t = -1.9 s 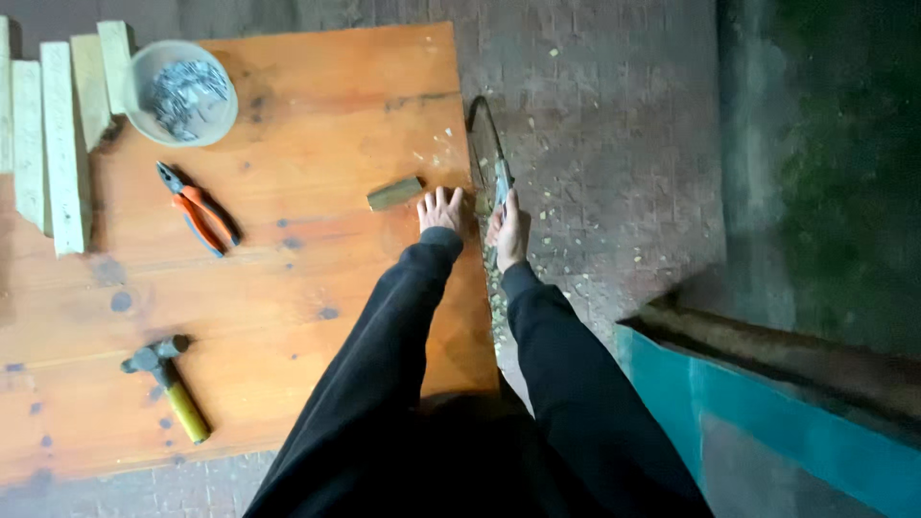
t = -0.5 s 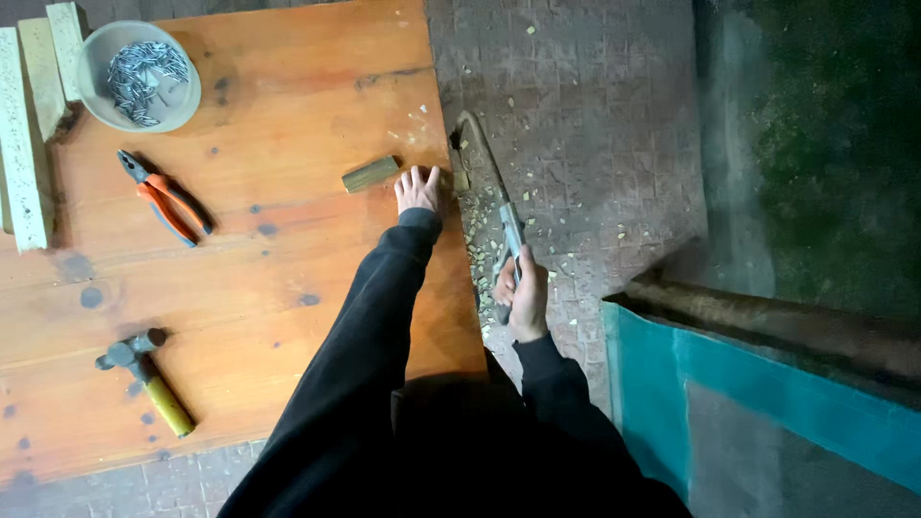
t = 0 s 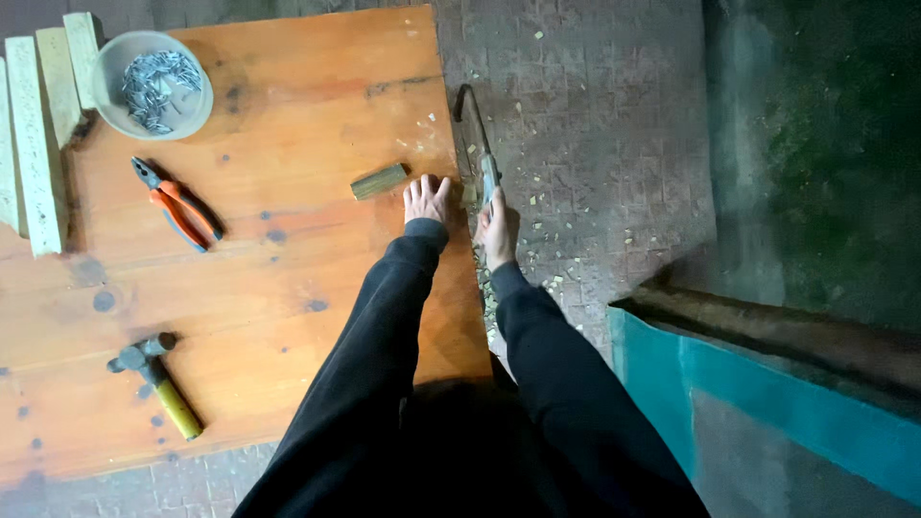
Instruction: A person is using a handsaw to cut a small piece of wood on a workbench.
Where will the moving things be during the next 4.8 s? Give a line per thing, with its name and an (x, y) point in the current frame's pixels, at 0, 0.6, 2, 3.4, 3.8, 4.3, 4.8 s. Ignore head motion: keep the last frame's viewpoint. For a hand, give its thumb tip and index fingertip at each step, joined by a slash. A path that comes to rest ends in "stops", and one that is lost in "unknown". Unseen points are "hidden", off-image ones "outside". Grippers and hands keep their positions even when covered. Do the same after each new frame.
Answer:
hacksaw with gray handle: (486, 158) (505, 160) (514, 241) (522, 241) (518, 248) (521, 260) (522, 267)
thick yellowish wood block: (463, 189) hidden (437, 200) (388, 128) stops
thin brownish wood piece: (378, 181) (378, 181) (378, 181) (378, 181) (385, 181) (405, 194) (412, 200)
left hand: (446, 195)/(449, 186) (449, 202)/(457, 184) (419, 222)/(412, 194) (370, 159)/(354, 132) (365, 196)/(361, 195) (396, 202)/(383, 185) (394, 201)/(400, 205)
right hand: (500, 187)/(485, 226) (516, 183)/(502, 213) (533, 269)/(525, 311) (541, 283)/(527, 323) (541, 288)/(526, 331) (546, 301)/(532, 343) (548, 307)/(534, 348)

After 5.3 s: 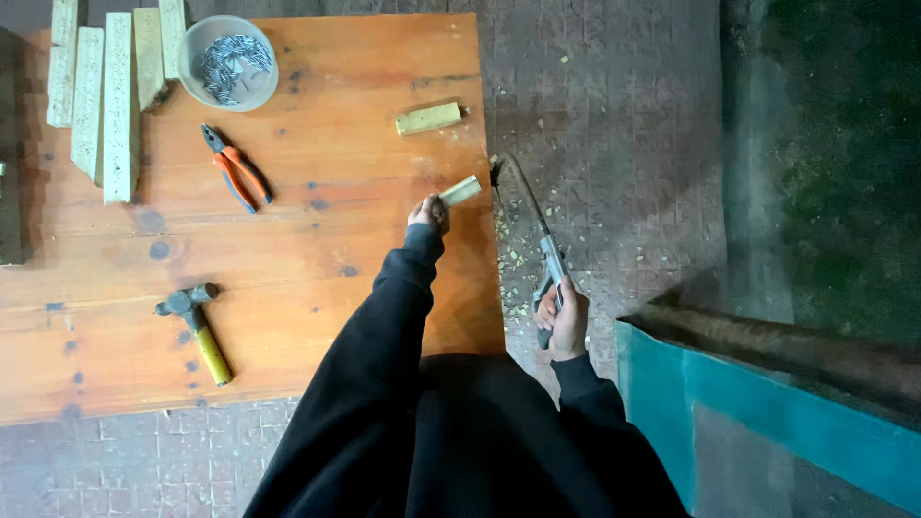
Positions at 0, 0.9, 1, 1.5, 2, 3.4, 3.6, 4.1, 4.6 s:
hacksaw with gray handle: (548, 240) (545, 234) (547, 232) (549, 231) (535, 213) (512, 216) (519, 223) (522, 177) (514, 188)
thin brownish wood piece: (458, 191) (461, 201) (465, 200) (470, 202) (482, 201) (487, 196) (485, 194) hidden hidden
left hand: (434, 188)/(426, 197) (443, 199)/(429, 193) (452, 200)/(438, 191) (465, 214)/(450, 199) (470, 178)/(461, 188) (473, 181)/(464, 186) (473, 180)/(464, 185) (475, 182)/(466, 182) (465, 184)/(465, 179)
right hand: (567, 275)/(551, 313) (566, 271)/(548, 309) (564, 271)/(546, 308) (568, 268)/(549, 305) (549, 254)/(529, 290) (507, 270)/(504, 265) (507, 276)/(506, 293) (526, 206)/(506, 240) (528, 222)/(512, 261)

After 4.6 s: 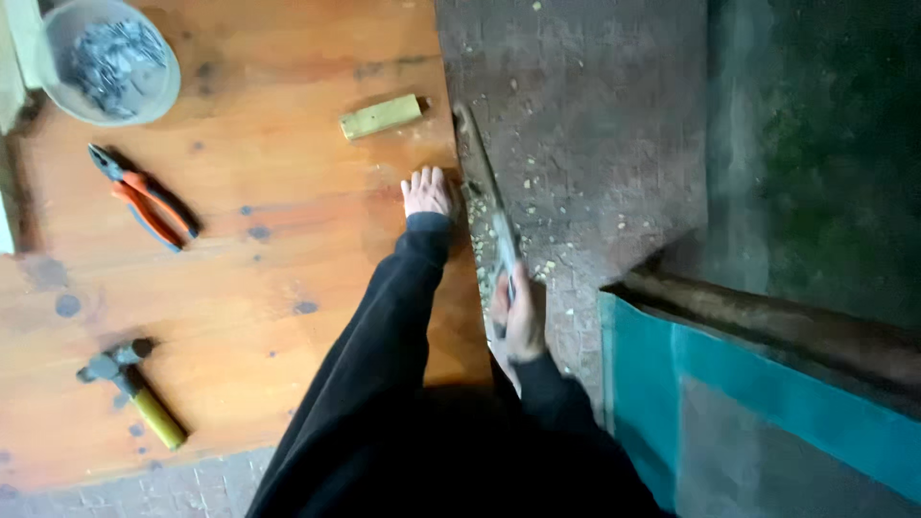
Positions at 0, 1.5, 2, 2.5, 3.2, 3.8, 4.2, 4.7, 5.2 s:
hacksaw with gray handle: (501, 220) (521, 252) (522, 228) (475, 143) (506, 238) (523, 240) (510, 212) (483, 154) (484, 147)
left hand: (438, 186)/(438, 179) (454, 188)/(441, 177) stops
right hand: (520, 262)/(503, 309) (545, 305)/(525, 349) (556, 275)/(530, 330) (482, 164)/(473, 207) (522, 291)/(511, 336) (543, 290)/(525, 337) (531, 253)/(508, 299) (495, 187)/(485, 227) (471, 192)/(478, 212)

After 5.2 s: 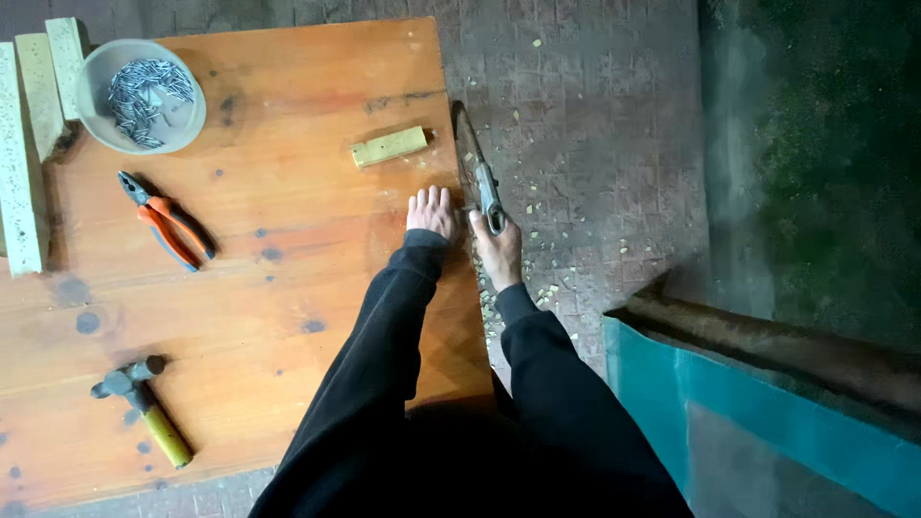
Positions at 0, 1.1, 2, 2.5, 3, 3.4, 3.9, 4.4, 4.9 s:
hacksaw with gray handle: (482, 170) (507, 219) (514, 233) (517, 246) (512, 221) (477, 163) (495, 226) (489, 160) (507, 252)
right hand: (471, 212)/(478, 231) (508, 270)/(507, 295) (508, 287)/(506, 314) (512, 305)/(513, 332) (514, 273)/(512, 300) (475, 203)/(474, 221) (490, 287)/(492, 318) (480, 201)/(479, 213) (499, 317)/(502, 353)

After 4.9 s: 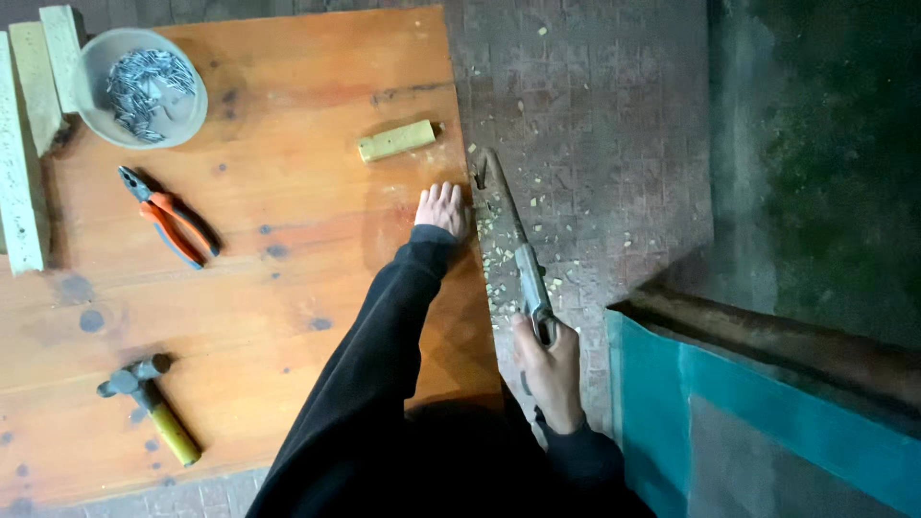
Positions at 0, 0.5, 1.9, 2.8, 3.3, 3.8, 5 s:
hacksaw with gray handle: (525, 252) (524, 235) (538, 229) (521, 249) (497, 166) (523, 250) (495, 150)
right hand: (516, 319)/(519, 355) (517, 295)/(522, 338) (532, 279)/(535, 314) (517, 312)/(522, 345) (488, 211)/(495, 213) (507, 319)/(517, 353) (487, 189)/(491, 203)

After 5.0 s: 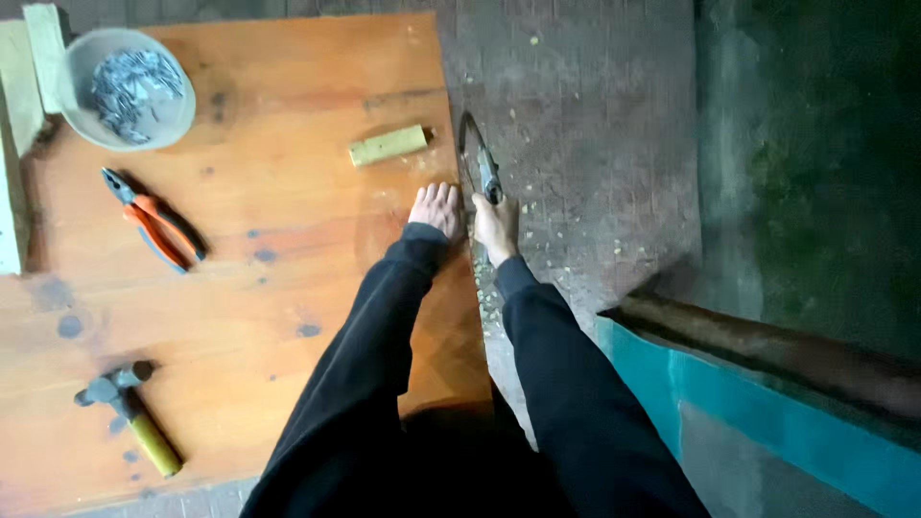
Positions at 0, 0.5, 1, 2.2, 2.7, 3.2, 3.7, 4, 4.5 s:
hacksaw with gray handle: (484, 157) (535, 159) (526, 194) (501, 205) (521, 227) (533, 208) (523, 238) (507, 184) (501, 204)
left hand: (452, 212)/(452, 190) (459, 213)/(452, 200) (459, 207)/(449, 194) (454, 202)/(447, 182) (443, 194)/(442, 175) (453, 192)/(447, 176) (460, 195)/(453, 176) stops
right hand: (475, 196)/(479, 209) (524, 198)/(527, 224) (519, 242)/(526, 273) (492, 261)/(494, 288) (513, 289)/(520, 325) (525, 268)/(535, 300) (531, 295)/(540, 325) (526, 215)/(509, 253) (510, 243)/(496, 281)

